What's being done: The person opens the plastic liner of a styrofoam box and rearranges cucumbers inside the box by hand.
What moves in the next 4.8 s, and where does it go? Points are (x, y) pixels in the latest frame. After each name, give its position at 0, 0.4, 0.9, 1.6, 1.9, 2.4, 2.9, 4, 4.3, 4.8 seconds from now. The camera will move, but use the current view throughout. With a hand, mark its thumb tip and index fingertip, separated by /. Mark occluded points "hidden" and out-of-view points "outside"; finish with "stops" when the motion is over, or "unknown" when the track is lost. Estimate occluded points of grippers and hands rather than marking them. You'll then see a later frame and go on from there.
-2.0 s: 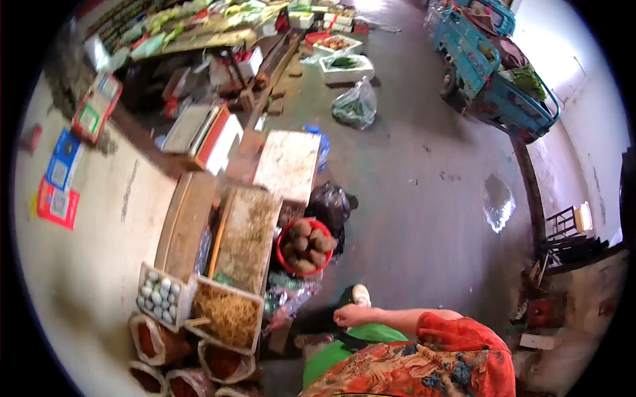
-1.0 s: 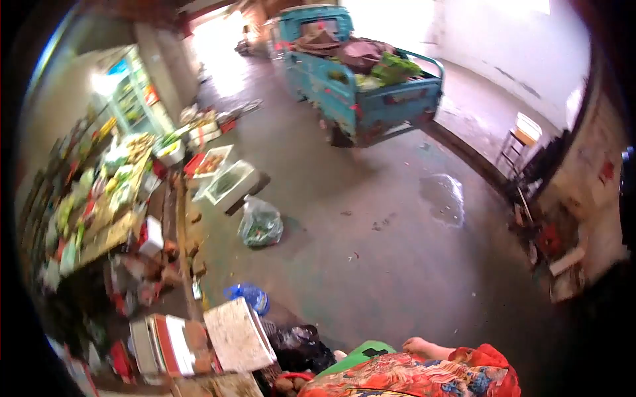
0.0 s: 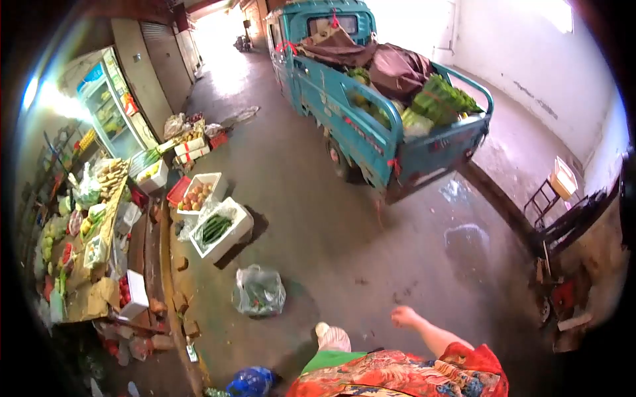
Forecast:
left hand: (295, 391)/(293, 388) (252, 305)/(251, 302) (264, 271)/(265, 270) (238, 176)/(238, 178) (248, 187)/(247, 191) (274, 210)/(275, 216) (238, 230)/(238, 238) (221, 259)/(225, 258) (201, 279)/(203, 278) (170, 278)/(172, 280)
right hand: (393, 318)/(392, 316) (379, 291)/(378, 292) (344, 164)/(345, 165) (336, 82)/(336, 72) (289, 95)/(289, 93) (235, 146)/(232, 150) (223, 169)/(220, 173) (180, 198)/(181, 201) (172, 211)/(174, 214) (173, 215)/(175, 217)

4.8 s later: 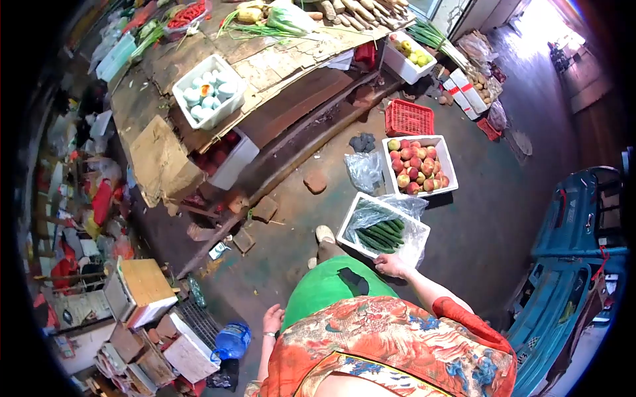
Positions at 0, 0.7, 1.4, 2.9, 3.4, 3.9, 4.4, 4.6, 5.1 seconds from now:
dirty empty styrofoam box with tape strip: hidden hidden hidden hidden hidden (344, 123) (330, 139) (324, 141) (346, 135)
crumpled clear plastic sheet: hidden hidden hidden hidden hidden (341, 96) (318, 126) (299, 143) (265, 176)
left hand: (280, 310)/(278, 305) (267, 250)/(268, 246) (297, 84)/(298, 68) (314, 61)/(308, 52) (316, 58)/(311, 47) (317, 56)/(314, 44) (302, 146)/(314, 132) (276, 156)/(283, 152) (252, 189)/(253, 188)
right hand: (377, 267)/(375, 262) (375, 231)/(373, 230) (361, 191)/(360, 190) (315, 80)/(314, 80) (337, 102)/(334, 102) (359, 119)/(358, 118) (354, 149)/(349, 143) (348, 155)/(344, 149) (366, 150)/(364, 144)

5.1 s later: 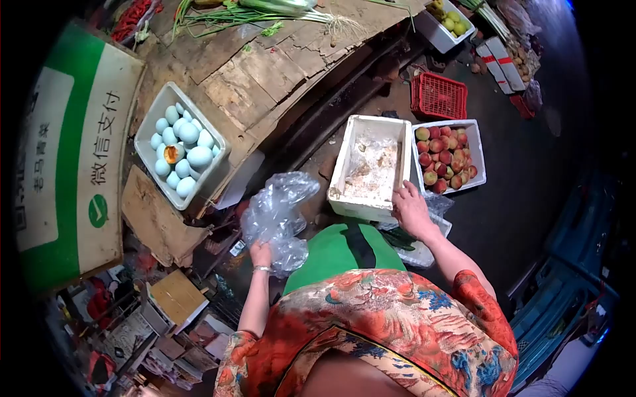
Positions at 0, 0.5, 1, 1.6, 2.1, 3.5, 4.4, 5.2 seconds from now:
dirty empty styrofoam box with tape strip: (372, 167) (396, 191) (302, 138) (277, 296) (260, 304) (278, 276) (277, 278) (265, 275)
crumpled clear plastic sheet: (277, 220) (324, 149) hidden hidden hidden hidden hidden hidden
gray-brown brick piece: hidden hidden (260, 239) (260, 239) (260, 239) (261, 239) (262, 239) (250, 254)
left hand: (267, 242)/(267, 237) (317, 154)/(300, 132) (317, 237)/(300, 220) (309, 319)/(302, 314) (314, 320)/(311, 317) (302, 280)/(308, 287) (300, 289)/(299, 299) (286, 281)/(289, 289)
right hand: (399, 211)/(397, 202) (415, 217)/(414, 208) (329, 152)/(326, 144) (287, 290)/(291, 283) (266, 268)/(265, 263) (262, 241)/(260, 227) (267, 241)/(260, 230) (263, 261)/(256, 255)

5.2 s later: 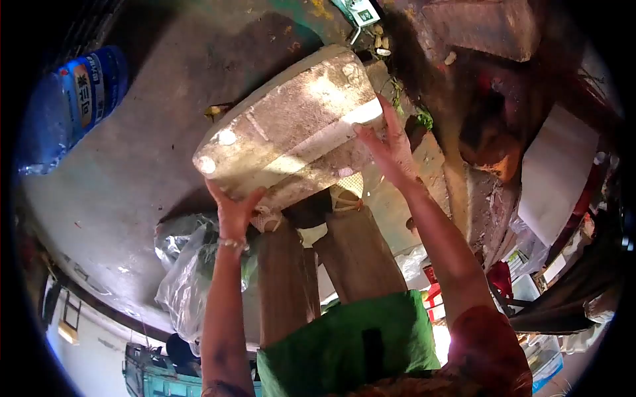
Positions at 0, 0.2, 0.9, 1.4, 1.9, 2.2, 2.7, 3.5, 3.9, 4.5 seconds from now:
dirty empty styrofoam box with tape strip: (293, 129) (295, 128) (294, 129) (288, 131) (289, 130) (291, 129) (294, 132) (292, 137) (285, 143) (280, 143)
small green and white carton: (358, 11) (358, 11) (388, 42) (401, 79) stops
left hand: (260, 190)/(212, 174) (262, 178)/(210, 166) (263, 177)/(213, 164) (263, 179)/(212, 168) (264, 178)/(212, 168) (266, 179)/(215, 169) (267, 184)/(219, 170) (266, 201)/(211, 191) (263, 210)/(221, 193) (258, 222)/(214, 208)
right hand: (355, 129)/(372, 97) (373, 100)/(383, 76) (399, 67)/(405, 48) (351, 113)/(371, 81) (352, 113)/(369, 79) (352, 112)/(366, 77) (353, 112)/(365, 80) (351, 114)/(370, 83) (343, 124)/(364, 91) (340, 132)/(363, 94)

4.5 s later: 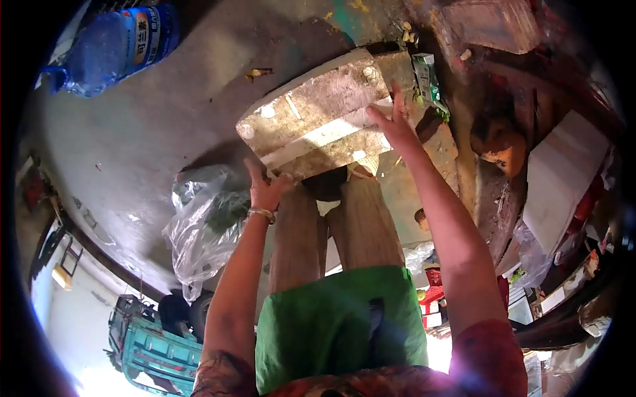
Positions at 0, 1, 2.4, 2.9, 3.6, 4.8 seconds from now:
white styrofoam box of cucumbers: hidden (361, 286) (333, 264) (337, 259) (350, 246) (348, 138)
dirty empty styrofoam box with tape strip: (316, 114) (328, 104) (328, 104) (328, 104) (328, 104) hidden
left hand: (285, 177)/(246, 160) (311, 311)/(320, 298) (369, 261)/(371, 255) (371, 259)/(373, 254) (248, 269)/(244, 259) (243, 211)/(238, 205)
right hand: (369, 108)/(392, 83) (334, 287)/(337, 279) (307, 295)/(306, 293) (323, 302)/(323, 299) (441, 293)/(448, 290) (481, 143)/(500, 132)

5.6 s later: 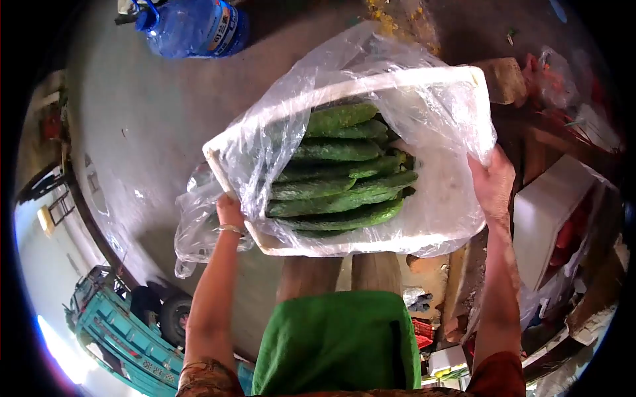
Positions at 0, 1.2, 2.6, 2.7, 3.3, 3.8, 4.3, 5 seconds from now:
clear plastic cucumber box liner: (328, 119) (342, 108) (378, 188) (373, 190) (358, 188) (359, 192) (327, 206) (318, 233)
left hand: (235, 200)/(237, 195) (236, 173)/(231, 162) (216, 146)/(225, 140) (218, 155)/(226, 149) (228, 229)/(231, 216) (243, 221)/(240, 221) (225, 246)/(224, 230) (220, 261)/(218, 252)
right hand: (471, 156)/(479, 143) (487, 112)/(489, 108) (453, 66)/(448, 69) (457, 80)/(451, 84) (484, 180)/(475, 177) (437, 257)/(432, 253) (357, 248)/(352, 241) (376, 276)/(374, 274)

